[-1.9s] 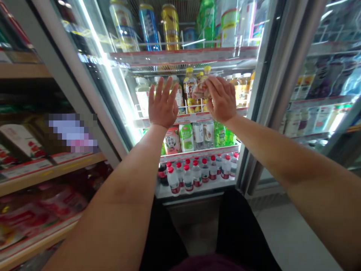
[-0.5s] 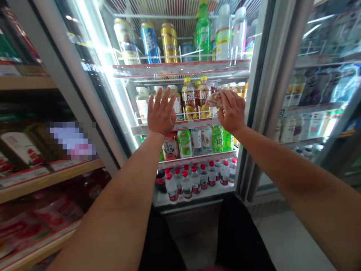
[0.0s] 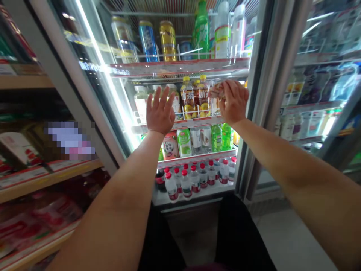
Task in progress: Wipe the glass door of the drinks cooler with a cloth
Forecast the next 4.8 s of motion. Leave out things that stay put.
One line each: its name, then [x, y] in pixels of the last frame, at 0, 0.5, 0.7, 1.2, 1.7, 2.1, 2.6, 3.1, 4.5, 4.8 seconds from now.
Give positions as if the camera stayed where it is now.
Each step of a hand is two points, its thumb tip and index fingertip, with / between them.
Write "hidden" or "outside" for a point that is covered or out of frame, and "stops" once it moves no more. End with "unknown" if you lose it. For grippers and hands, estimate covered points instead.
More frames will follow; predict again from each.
crumpled pinkish-beige cloth: [219, 90] [214, 88] [213, 89] [200, 90] [192, 94] [190, 96] [187, 96] [185, 102] [181, 118] [181, 115]
right hand: [222, 101]/[221, 83] [219, 100]/[217, 81] [218, 98]/[212, 78] [210, 99]/[200, 82] [203, 100]/[192, 87] [200, 102]/[189, 87] [197, 104]/[186, 89] [195, 107]/[182, 94] [190, 122]/[176, 117] [190, 120]/[177, 111]

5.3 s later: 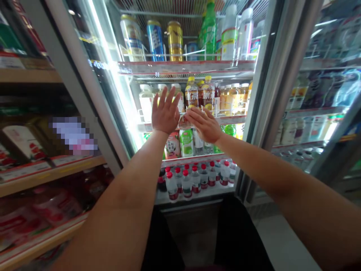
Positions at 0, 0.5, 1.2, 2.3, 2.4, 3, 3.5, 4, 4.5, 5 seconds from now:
crumpled pinkish-beige cloth: [186, 118] [187, 112] [186, 110] [181, 107] [180, 108] [179, 115] [187, 102] [180, 118] stops
left hand: [176, 109]/[182, 93] [177, 109]/[181, 93] [162, 97]/[156, 78] [161, 98]/[156, 80] [160, 98]/[156, 80] [161, 100]/[155, 82] [162, 100]/[157, 83] stops
right hand: [195, 122]/[182, 116] [195, 118]/[185, 109] [193, 115]/[184, 105] [188, 115]/[177, 103] [188, 117]/[177, 105] [187, 121]/[177, 114] [193, 111]/[186, 97] [188, 125]/[176, 117] stops

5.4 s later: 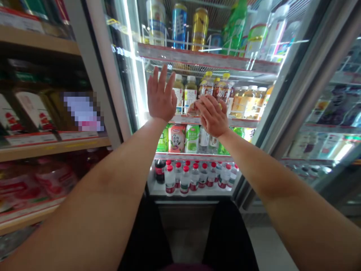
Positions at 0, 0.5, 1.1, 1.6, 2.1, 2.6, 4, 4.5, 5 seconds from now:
crumpled pinkish-beige cloth: [196, 108] [191, 116] [199, 112] [197, 117] [203, 114] [201, 104] [184, 105] [183, 113] [179, 122]
left hand: [177, 92]/[175, 74] [177, 92]/[174, 74] [177, 92]/[175, 74] [176, 93]/[175, 74] [175, 94]/[176, 75] [173, 94]/[176, 75] [184, 106]/[190, 104] [186, 125]/[192, 115] [178, 133]/[185, 122]
right hand: [202, 116]/[194, 104] [197, 125]/[187, 115] [206, 121]/[197, 110] [204, 125]/[194, 116] [211, 121]/[203, 108] [210, 111]/[205, 94] [206, 118]/[197, 105] [224, 122]/[236, 100] [220, 128]/[236, 100]

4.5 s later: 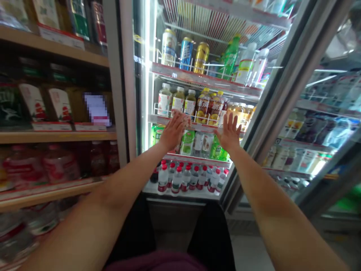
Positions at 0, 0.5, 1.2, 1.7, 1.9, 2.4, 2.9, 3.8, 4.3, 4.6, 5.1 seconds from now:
crumpled pinkish-beige cloth: [181, 119] [177, 126] [183, 116] [184, 121] [178, 112] [177, 115] [184, 119] [195, 115] [192, 111] [184, 107] [186, 116]
left hand: [183, 129]/[188, 121] [175, 135]/[182, 126] [179, 125]/[189, 117] [179, 128]/[190, 122] [174, 123]/[184, 114] [175, 127]/[185, 119] [181, 130]/[190, 122] [192, 125]/[201, 116] [189, 119]/[198, 110] [180, 116]/[190, 105] [177, 125]/[191, 116]
right hand: [214, 130]/[225, 114] [211, 134]/[225, 113] [209, 136]/[225, 115] [209, 138]/[225, 115] [209, 137]/[225, 115] [209, 137]/[225, 115] [209, 137]/[226, 114] [209, 136]/[225, 115] [209, 137]/[225, 116] [209, 137]/[225, 116] [211, 124]/[220, 108]

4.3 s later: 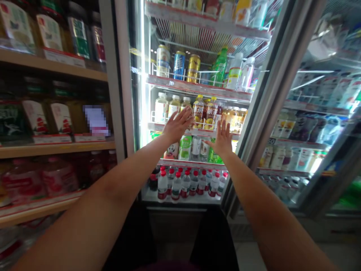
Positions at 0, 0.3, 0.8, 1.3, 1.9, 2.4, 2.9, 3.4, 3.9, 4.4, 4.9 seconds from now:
crumpled pinkish-beige cloth: [188, 117] [180, 114] [182, 122] [162, 120] [148, 121] [142, 125] [150, 125] [167, 124] [185, 124] [189, 129] [181, 129]
left hand: [185, 124]/[194, 116] [177, 122]/[185, 111] [174, 130]/[187, 122] [160, 129]/[169, 118] [148, 131]/[150, 114] [142, 134]/[144, 118] [150, 133]/[151, 116] [163, 131]/[170, 116] [180, 131]/[189, 119] [186, 137]/[194, 129] [178, 138]/[185, 127]
right hand: [205, 140]/[219, 119] [205, 140]/[219, 119] [206, 127]/[214, 113] [201, 139]/[213, 113] stops

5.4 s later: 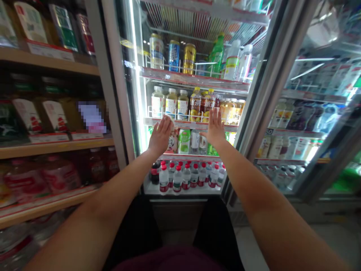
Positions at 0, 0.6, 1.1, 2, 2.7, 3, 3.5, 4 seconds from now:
crumpled pinkish-beige cloth: [169, 125] [158, 130] [152, 127] [145, 135] [159, 134] [164, 130] [171, 128] [182, 131]
left hand: [166, 136]/[173, 122] [154, 138]/[160, 124] [151, 138]/[155, 123] [145, 143]/[147, 128] [156, 141]/[160, 128] [162, 137]/[166, 124] [168, 136]/[175, 123] [177, 138]/[185, 127]

